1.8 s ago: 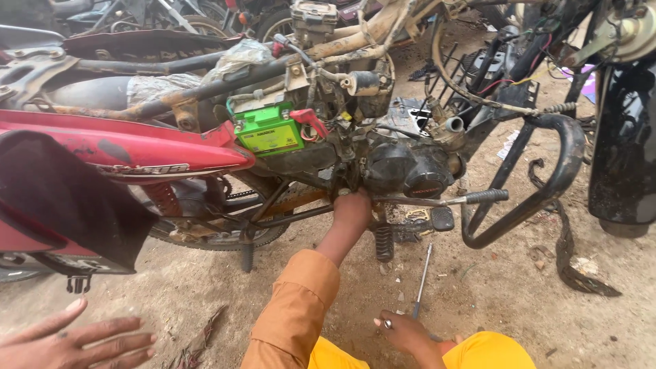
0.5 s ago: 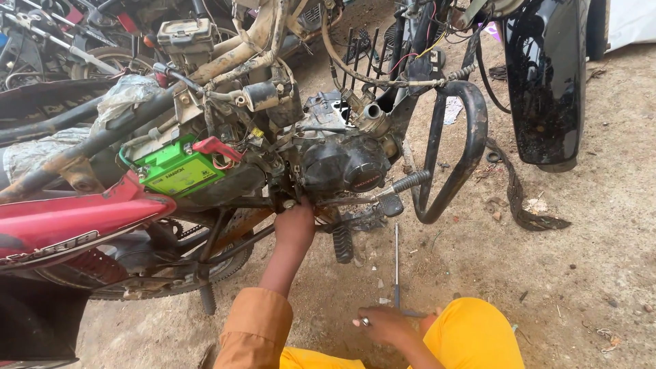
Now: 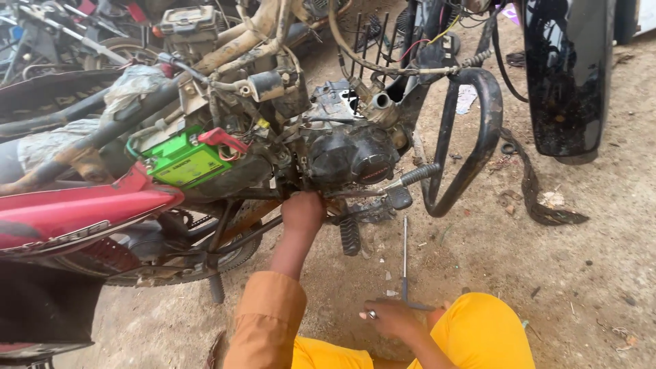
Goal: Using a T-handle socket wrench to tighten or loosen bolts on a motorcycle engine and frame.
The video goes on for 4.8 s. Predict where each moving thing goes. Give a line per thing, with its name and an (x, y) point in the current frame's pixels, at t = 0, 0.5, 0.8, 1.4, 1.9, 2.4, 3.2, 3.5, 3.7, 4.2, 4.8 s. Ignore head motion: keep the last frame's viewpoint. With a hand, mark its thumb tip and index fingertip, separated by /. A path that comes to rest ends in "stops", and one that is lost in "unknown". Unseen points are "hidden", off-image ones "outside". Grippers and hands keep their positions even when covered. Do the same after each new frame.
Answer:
right hand: (365, 317)/(368, 311) (360, 320)/(366, 316) (362, 322)/(364, 318) (361, 321)/(363, 312) (366, 322)/(369, 317) (368, 326)/(369, 318) (363, 326)/(370, 323) stops

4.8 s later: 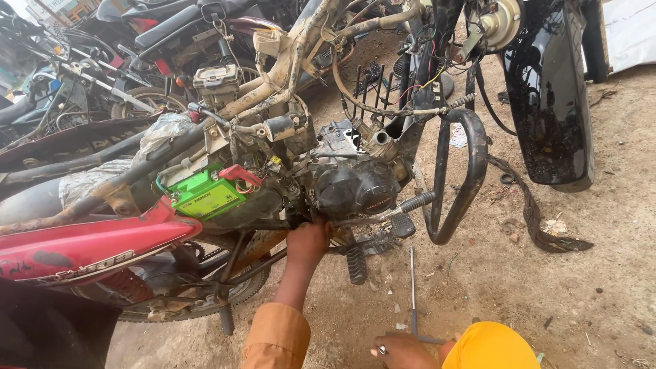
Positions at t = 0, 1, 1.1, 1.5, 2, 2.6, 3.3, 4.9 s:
right hand: (373, 352)/(382, 353) (380, 352)/(382, 352) (380, 353)/(382, 352) (382, 352)/(379, 347) (381, 353)/(378, 344) (382, 348)/(379, 339) (385, 350)/(380, 343) (375, 346)/(382, 345)

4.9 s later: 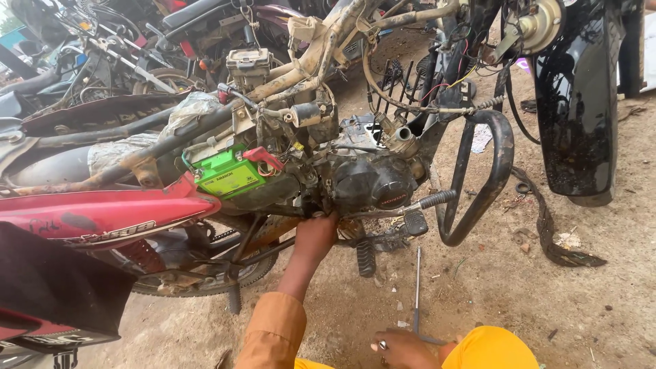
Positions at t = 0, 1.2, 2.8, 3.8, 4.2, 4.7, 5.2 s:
kick-start lever with rubber grip: (401, 211) (404, 206) (306, 275) (309, 275) (308, 278) (289, 278) hidden
silver socket wrench: (383, 345) outside stops
right hand: (374, 347)/(380, 348) (411, 226)/(422, 198) (341, 240)/(344, 214) (360, 232)/(363, 220) (359, 232)/(363, 220) (360, 235)/(364, 222) (345, 282)/(339, 273)

